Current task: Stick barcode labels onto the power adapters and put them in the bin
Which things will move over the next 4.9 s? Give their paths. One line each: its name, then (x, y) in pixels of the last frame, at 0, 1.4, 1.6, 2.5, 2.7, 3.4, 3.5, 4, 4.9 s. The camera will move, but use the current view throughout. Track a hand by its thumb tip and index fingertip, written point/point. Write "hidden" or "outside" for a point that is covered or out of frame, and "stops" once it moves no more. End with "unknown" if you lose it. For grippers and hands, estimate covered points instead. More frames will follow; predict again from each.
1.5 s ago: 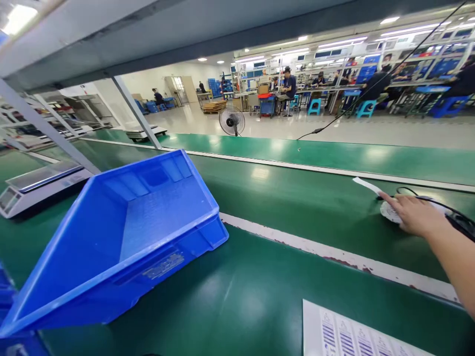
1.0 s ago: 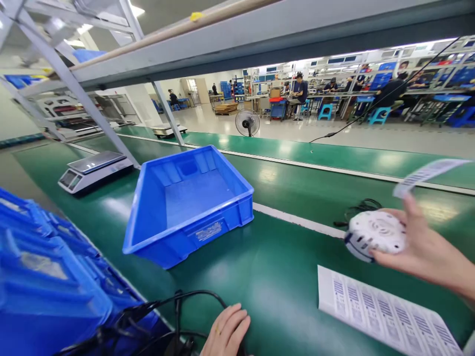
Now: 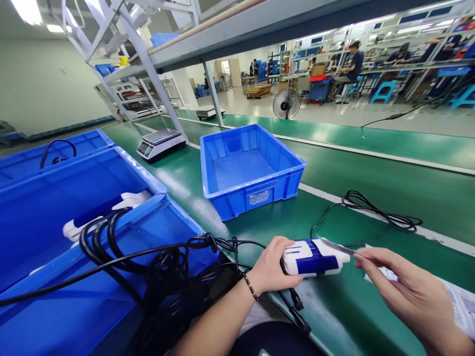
barcode label: (338, 247) (312, 263) stops
left hand: (301, 282)/(296, 244) (302, 273)/(302, 248) (302, 273)/(302, 247) (298, 273)/(302, 246) (301, 271)/(302, 247) (302, 271)/(302, 247) (300, 274)/(301, 246) (300, 276)/(301, 248) (297, 277)/(302, 249)
right hand: (360, 260)/(357, 254) (325, 260)/(330, 262) (325, 260)/(330, 262) (324, 260)/(331, 261) (325, 261)/(331, 261) (326, 259)/(332, 262) (328, 260)/(331, 262) (331, 256)/(334, 263) (331, 255)/(336, 266)

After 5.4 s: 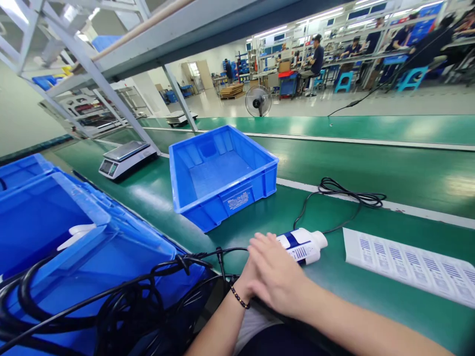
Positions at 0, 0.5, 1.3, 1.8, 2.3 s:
right hand: (254, 280)/(251, 249) (303, 244)/(298, 217) (313, 249)/(304, 233) (288, 257)/(300, 230) (318, 253)/(309, 229)

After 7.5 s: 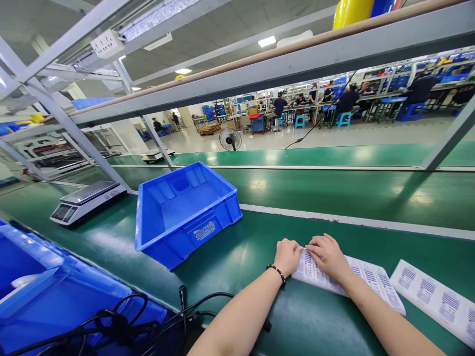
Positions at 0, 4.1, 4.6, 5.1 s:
white and blue power adapter: hidden hidden (433, 188) (363, 180)
barcode label: hidden hidden (411, 173) (378, 146)
sheet of barcode labels: (347, 278) (422, 256) stops

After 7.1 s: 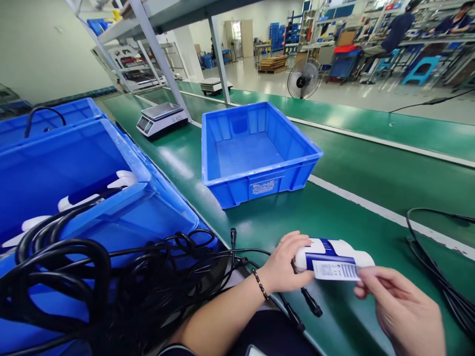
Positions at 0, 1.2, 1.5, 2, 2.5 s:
left hand: (314, 276)/(315, 244) (314, 278)/(314, 244) (308, 259)/(314, 246) (312, 273)/(314, 245) (308, 277)/(313, 246)
right hand: (357, 274)/(356, 274) (350, 267)/(351, 267) (351, 267)/(351, 268) (349, 266)/(350, 267) (394, 274)/(410, 256)

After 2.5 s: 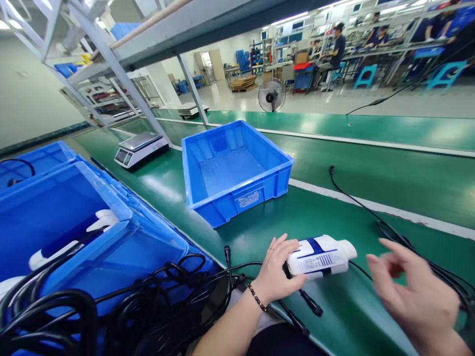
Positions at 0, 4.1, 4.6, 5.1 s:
bundle of black cables: (145, 311) (145, 311) outside hidden
right hand: (363, 255)/(371, 236) outside/(213, 326) outside unknown

